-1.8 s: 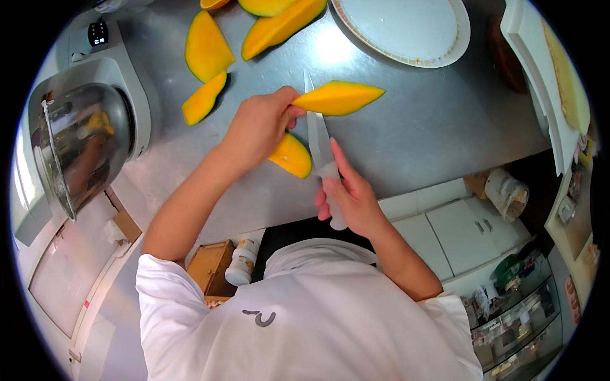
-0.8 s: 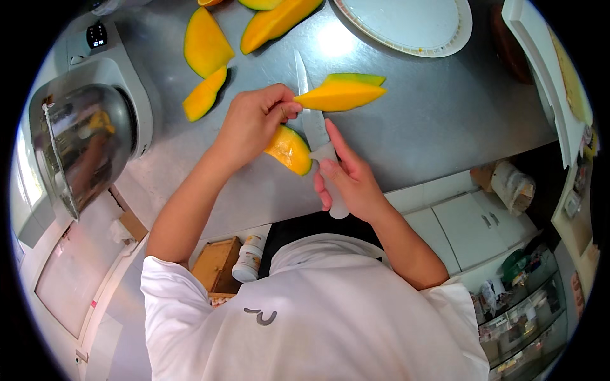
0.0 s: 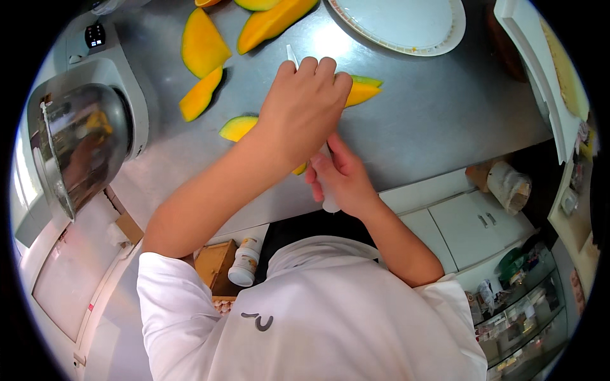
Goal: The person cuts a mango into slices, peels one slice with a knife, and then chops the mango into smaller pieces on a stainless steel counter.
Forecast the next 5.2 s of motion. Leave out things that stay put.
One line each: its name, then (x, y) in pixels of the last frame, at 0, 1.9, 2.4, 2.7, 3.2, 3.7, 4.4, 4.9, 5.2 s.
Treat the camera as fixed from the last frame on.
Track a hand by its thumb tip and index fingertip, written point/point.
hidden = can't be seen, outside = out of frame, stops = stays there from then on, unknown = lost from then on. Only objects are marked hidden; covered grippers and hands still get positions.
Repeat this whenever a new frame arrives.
kitchen knife with white handle: (324, 149) (310, 124) (307, 120) (311, 127) (316, 135) (364, 151) (355, 158) (362, 156) (364, 154)
peeled mango slice: (351, 93) (267, 98) (271, 98) (272, 98) (260, 91) (261, 74) stops
thick curved mango wedge: (246, 130) (246, 130) (246, 130) (246, 130) (246, 130) (246, 130) (290, 121) (297, 112) (294, 113)
left hand: (323, 111)/(329, 87) (284, 109)/(259, 88) (286, 107)/(257, 95) (287, 107)/(258, 94) (270, 102)/(246, 89) (269, 132)/(269, 100) (283, 144)/(263, 113) (287, 140)/(264, 114) (279, 144)/(259, 122)
right hand: (313, 157)/(312, 126) (316, 177)/(316, 134) (310, 175)/(315, 128) (309, 177)/(316, 130) (318, 183)/(323, 139) (358, 189)/(375, 147) (353, 199)/(361, 161) (356, 192)/(365, 159) (356, 187)/(368, 156)

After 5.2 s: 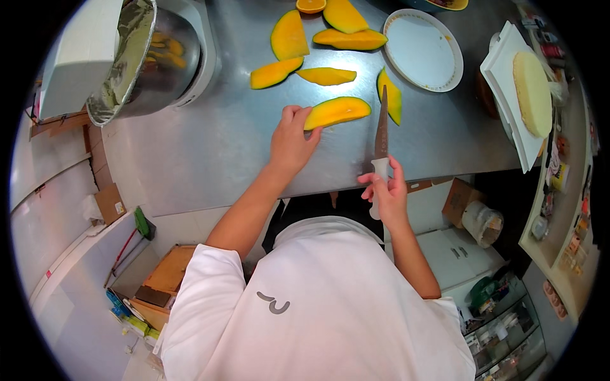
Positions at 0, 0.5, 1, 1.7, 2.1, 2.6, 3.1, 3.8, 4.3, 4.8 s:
kitchen knife with white handle: (381, 152) (381, 145) (344, 149) (373, 150) (341, 110) (389, 115) (374, 122) (410, 143) (390, 149) (388, 143)
thick curved mango wedge: (337, 111) (336, 112) (326, 110) (309, 88) stops
thin mango slice with green skin: (275, 73) (280, 72) (276, 68) (288, 88) (332, 110) (365, 121) (363, 112) (367, 116) (373, 106) (373, 110)
left hand: (320, 131)/(310, 111) (275, 86)/(266, 63) (269, 79)/(265, 62) (267, 85)/(276, 82) (314, 109)/(328, 103) (353, 116)/(366, 124) (357, 117)/(357, 124) (350, 116)/(372, 99) (369, 122)/(358, 98) (367, 122)/(361, 102)
right hand: (374, 175)/(382, 156) (374, 167)/(381, 148) (340, 170)/(345, 149) (366, 168)/(373, 150) (336, 129)/(344, 113) (374, 128)/(370, 118) (358, 137)/(358, 126) (396, 154)/(397, 142) (378, 161)/(377, 149) (378, 158)/(377, 145)

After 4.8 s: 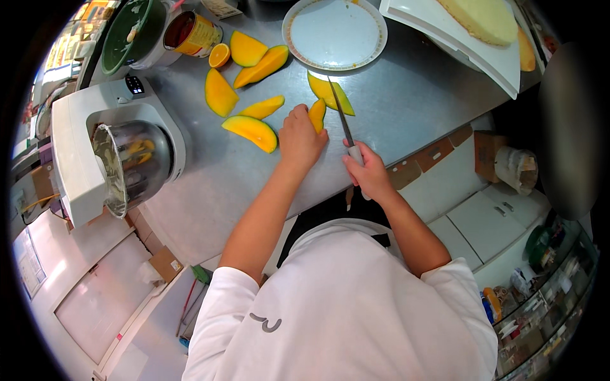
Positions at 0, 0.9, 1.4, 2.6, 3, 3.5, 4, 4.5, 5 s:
kitchen knife with white handle: (349, 139) (349, 148) (353, 144) (350, 145) (346, 146) (343, 164) (342, 164) (340, 164) (340, 170)
thin mango slice with green skin: (316, 116) (307, 121) (312, 120) (313, 120) (310, 119) (308, 136) (302, 142) stops
left hand: (322, 129)/(307, 113) (301, 127)/(305, 118) (310, 127)/(311, 116) (310, 126)/(312, 115) (309, 126)/(308, 115) (308, 142)/(307, 132) (304, 151)/(298, 139) stops
right hand: (343, 159)/(341, 145) (353, 163)/(350, 141) (358, 167)/(353, 141) (357, 162)/(352, 135) (353, 160)/(346, 134) (351, 177)/(344, 154) (352, 178)/(344, 156) (349, 176)/(341, 154) (350, 183)/(342, 162)

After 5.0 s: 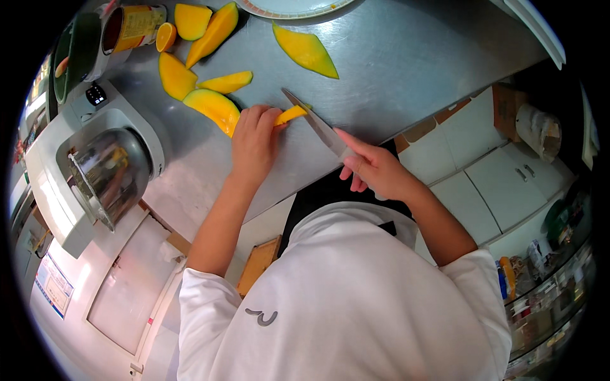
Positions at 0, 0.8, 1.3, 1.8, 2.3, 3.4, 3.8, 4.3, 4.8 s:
kitchen knife with white handle: (334, 142) (328, 127) (337, 123) (336, 137) (350, 109) (360, 104) (370, 99) (359, 88) (389, 80)
thin mango slice with green skin: (284, 117) (277, 88) (277, 87) (275, 81) (279, 83) (304, 77) (329, 77) (332, 78) (341, 43)
left hand: (280, 124)/(279, 112) (280, 98)/(274, 92) (282, 97)/(283, 90) (277, 104)/(284, 97) (278, 97)/(270, 63) (292, 98)/(270, 80) (333, 92)/(304, 83) (332, 83)/(320, 76) (313, 81)/(303, 60)
right hand: (347, 159)/(336, 130) (350, 161)/(334, 131) (347, 158)/(338, 122) (347, 168)/(338, 135) (353, 144)/(351, 113) (362, 135)/(362, 107) (368, 123)/(368, 98) (357, 114)/(354, 91) (385, 97)/(383, 80)

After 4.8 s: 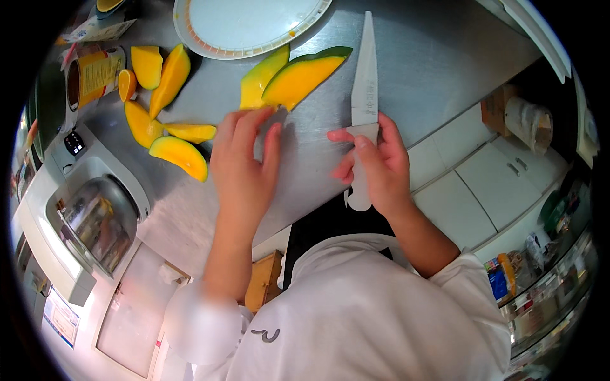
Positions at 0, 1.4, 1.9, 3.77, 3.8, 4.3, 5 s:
kitchen knife with white handle: (364, 111) (298, 162) (296, 151) (292, 154) (288, 151) (303, 155) (303, 158)
thin mango slice with green skin: (304, 78) (240, 151) (246, 144) (236, 136) (236, 135) (246, 130) (241, 127)
left hand: (277, 128)/(264, 106) (231, 140)/(231, 130) (262, 161)/(258, 132) (248, 150)/(247, 140) (247, 149)/(247, 139) (243, 137)/(241, 125) (243, 133)/(235, 121)
right hand: (359, 136)/(357, 111) (310, 196)/(302, 148) (315, 183)/(294, 141) (319, 187)/(298, 156) (316, 185)/(295, 154) (318, 188)/(306, 149) (320, 184)/(307, 151)

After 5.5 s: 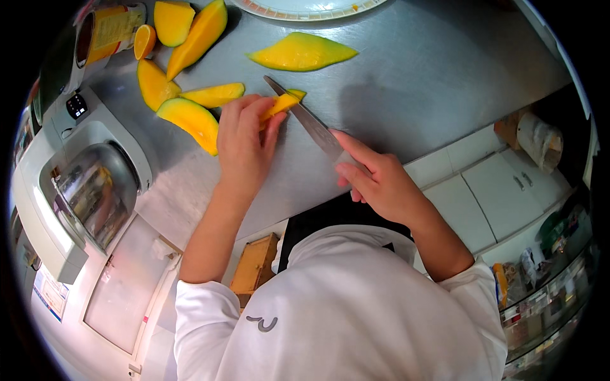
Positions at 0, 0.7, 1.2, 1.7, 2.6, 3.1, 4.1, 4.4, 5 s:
kitchen knife with white handle: (328, 142) (327, 156) (324, 159) (316, 157) (313, 162) (320, 158) (314, 147) stops
thin mango slice with green skin: (274, 108) (273, 116) (274, 118) (273, 120) (255, 121) (259, 114) (260, 108) (260, 108) (257, 100)
left hand: (278, 116)/(268, 101) (269, 128)/(263, 115) (268, 130)/(263, 117) (268, 130)/(262, 118) (291, 151)/(253, 131) (282, 139)/(248, 115) (276, 136)/(258, 116) stops
right hand: (343, 170)/(331, 134) (344, 179)/(332, 148) (338, 181)/(327, 150) (330, 179)/(319, 149) (331, 196)/(316, 165) (334, 192)/(319, 156) (335, 185)/(314, 150) (333, 186)/(312, 153) (325, 181)/(310, 146)

